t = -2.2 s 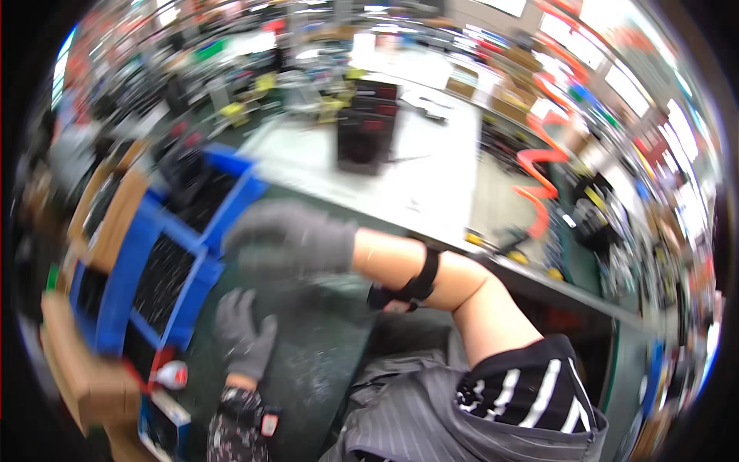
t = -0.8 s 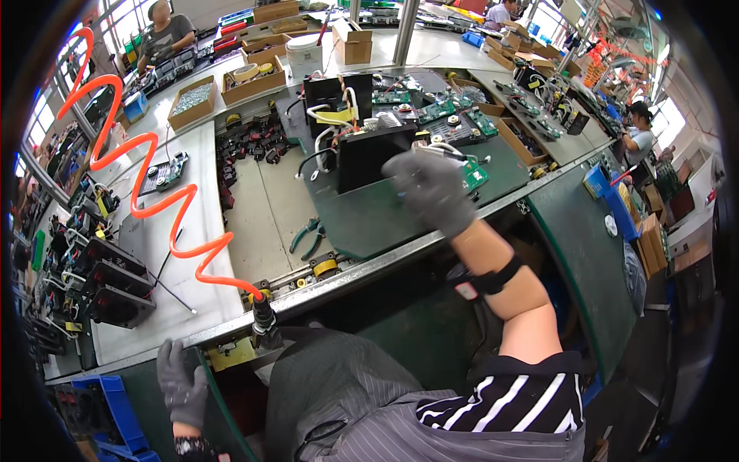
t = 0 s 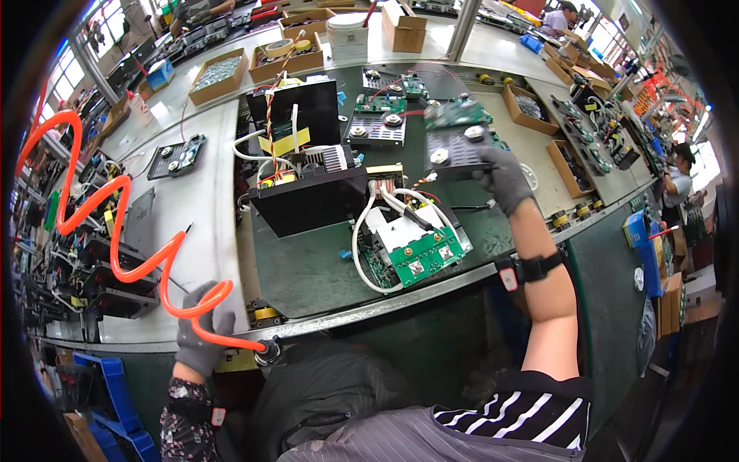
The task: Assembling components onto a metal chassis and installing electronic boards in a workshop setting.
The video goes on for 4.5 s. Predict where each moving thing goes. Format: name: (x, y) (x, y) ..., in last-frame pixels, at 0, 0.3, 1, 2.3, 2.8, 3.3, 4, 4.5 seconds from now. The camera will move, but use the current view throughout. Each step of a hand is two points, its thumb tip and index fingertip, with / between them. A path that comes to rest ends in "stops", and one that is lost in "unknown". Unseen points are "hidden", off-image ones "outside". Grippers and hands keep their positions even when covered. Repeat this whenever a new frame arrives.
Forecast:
black vented panel with green circuit board: (458, 139) (433, 63) (140, 188) (205, 220) (204, 219) (212, 192) (169, 172) (161, 172)
black vented panel with green circuit board: (177, 158) (177, 158) (177, 158) (177, 158) (181, 167) (186, 157) (144, 171) (137, 185)
black vented panel with green circuit board: hidden (458, 150) (458, 150) (458, 150) (458, 150) (458, 150) (461, 146) (476, 124)
left hand: (225, 316)/(218, 290) (185, 201)/(196, 180) (139, 211)/(152, 207) (174, 297)/(173, 294) (190, 199)/(179, 181) (188, 180)/(190, 171) (155, 178)/(150, 169) (260, 292)/(261, 262)
right hand: (482, 147)/(474, 156) (482, 96)/(459, 105) (480, 144)/(478, 172) (489, 222)/(490, 234) (487, 215)/(488, 229) (487, 209)/(484, 222) (478, 179)/(471, 204) (502, 167)/(496, 179)

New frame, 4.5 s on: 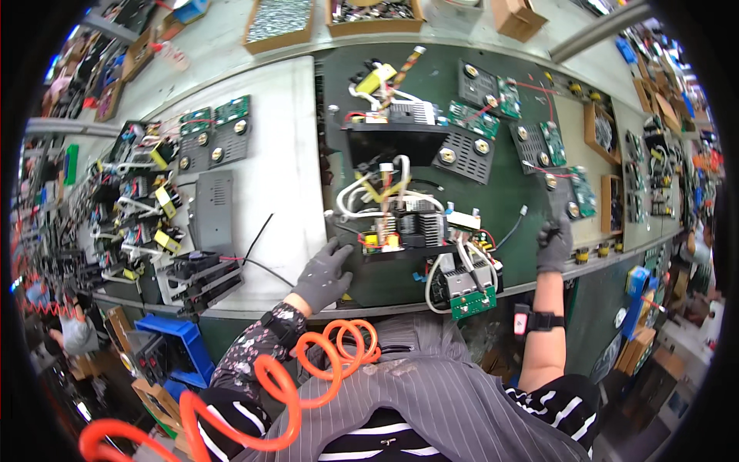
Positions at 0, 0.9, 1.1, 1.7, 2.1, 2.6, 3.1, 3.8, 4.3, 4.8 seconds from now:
black vented panel with green circuit board: (566, 193) (262, 127) (280, 105) (248, 145) stops
thin black wires with white connectors: hidden hidden hidden hidden hidden hidden hidden (159, 406) (151, 387) (155, 260)
left hand: (349, 272)/(350, 244) (285, 326)/(281, 315) (295, 330)/(292, 319) (170, 412)/(173, 408) (170, 393)/(179, 398) (158, 404)/(161, 398) (158, 397)/(161, 398) (157, 410)/(159, 409) (144, 392)/(146, 383) (164, 276)/(173, 266)
right hand: (565, 214)/(556, 220) (305, 114)/(312, 124) (314, 102)/(325, 115) (287, 214)/(305, 216) (291, 204)/(310, 209) (292, 203)/(314, 207) (291, 203)/(312, 208) (289, 203)/(310, 209) (231, 235)/(250, 240) (188, 295)/(198, 287)

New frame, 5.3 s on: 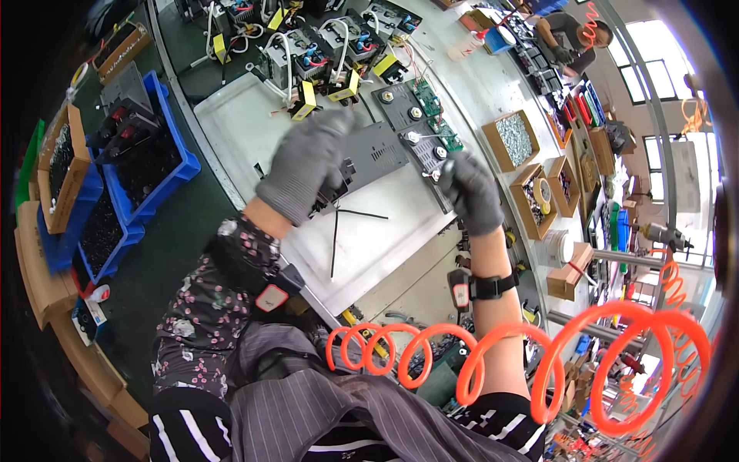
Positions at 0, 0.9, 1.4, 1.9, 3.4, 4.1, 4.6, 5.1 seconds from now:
thin black wires with white connectors: (355, 122) (313, 74) (313, 78) (314, 78) (390, 94) (390, 104) (362, 92) (366, 97)
single black wire with white connector: (442, 162) (450, 100) (452, 98) (453, 92) (425, 74) stops
single black wire with white connector: hidden hidden hidden hidden hidden (394, 137) (464, 145) (476, 133)
left hand: (351, 120)/(362, 129) (310, 101)/(334, 101) (311, 101)/(334, 102) (311, 101)/(335, 103) (374, 126)/(390, 129) (389, 125)/(398, 130) (359, 116)/(372, 118) (364, 125)/(377, 125)
right hand: (456, 164)/(445, 161) (437, 106)/(437, 105) (437, 105)/(438, 105) (439, 103)/(440, 104) (377, 148)/(369, 155) (416, 162)/(407, 157) (466, 149)/(462, 144) (454, 143)/(452, 140)

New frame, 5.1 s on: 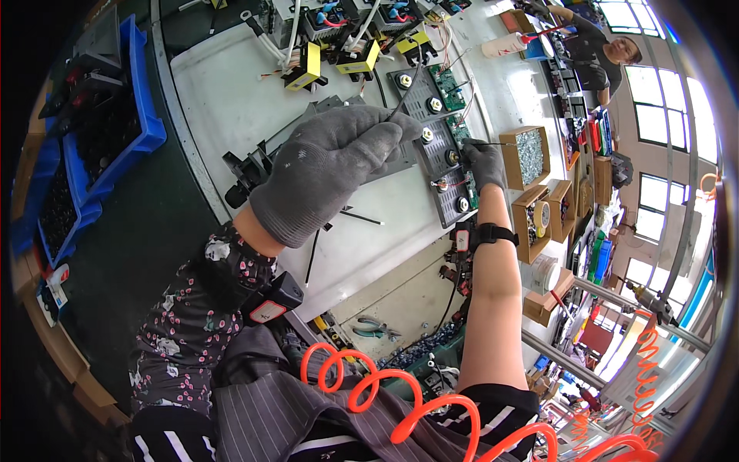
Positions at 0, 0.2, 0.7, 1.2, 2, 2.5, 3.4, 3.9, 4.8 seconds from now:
black vented panel with green circuit board: (455, 195) (455, 195) (455, 195) (455, 195) (455, 195) (455, 195) (441, 184) stops
thin black wires with white connectors: (406, 92) (410, 90) (414, 94) (406, 90) (474, 219) (491, 213) (486, 180) stops
single black wire with white connector: (494, 143) (492, 141) (490, 135) (491, 135) (500, 124) stops
left hand: (396, 132)/(410, 132) (394, 135)/(407, 132) (397, 136)/(410, 133) (392, 130)/(403, 127) (455, 220)/(459, 218) (258, 257)/(265, 244) (226, 253)/(229, 240) (219, 257)/(221, 245) (218, 250)/(218, 240)
right hand: (466, 145)/(463, 141) (466, 145)/(463, 142) (466, 145)/(465, 142) (461, 142)/(460, 142) (428, 245)/(417, 242) (481, 212)/(475, 203) (459, 188)/(458, 184) stops

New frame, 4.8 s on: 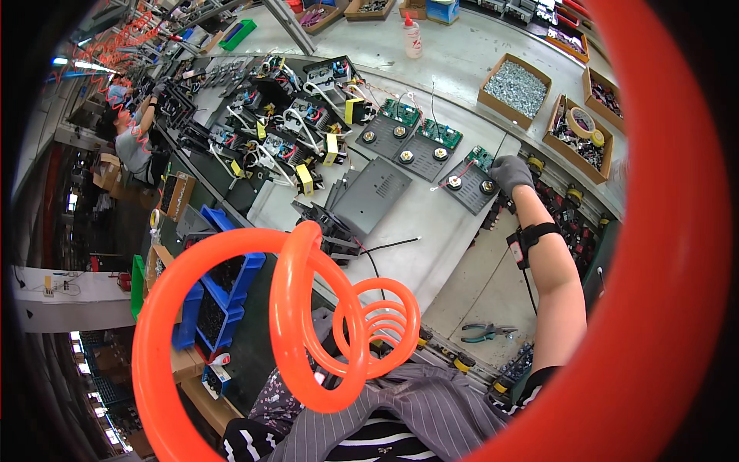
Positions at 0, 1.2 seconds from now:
black vented panel with green circuit board: (473, 180) (464, 167)
thin black wires with white connectors: (501, 144) (486, 130)
right hand: (493, 173)/(495, 169) (505, 249)/(509, 242)

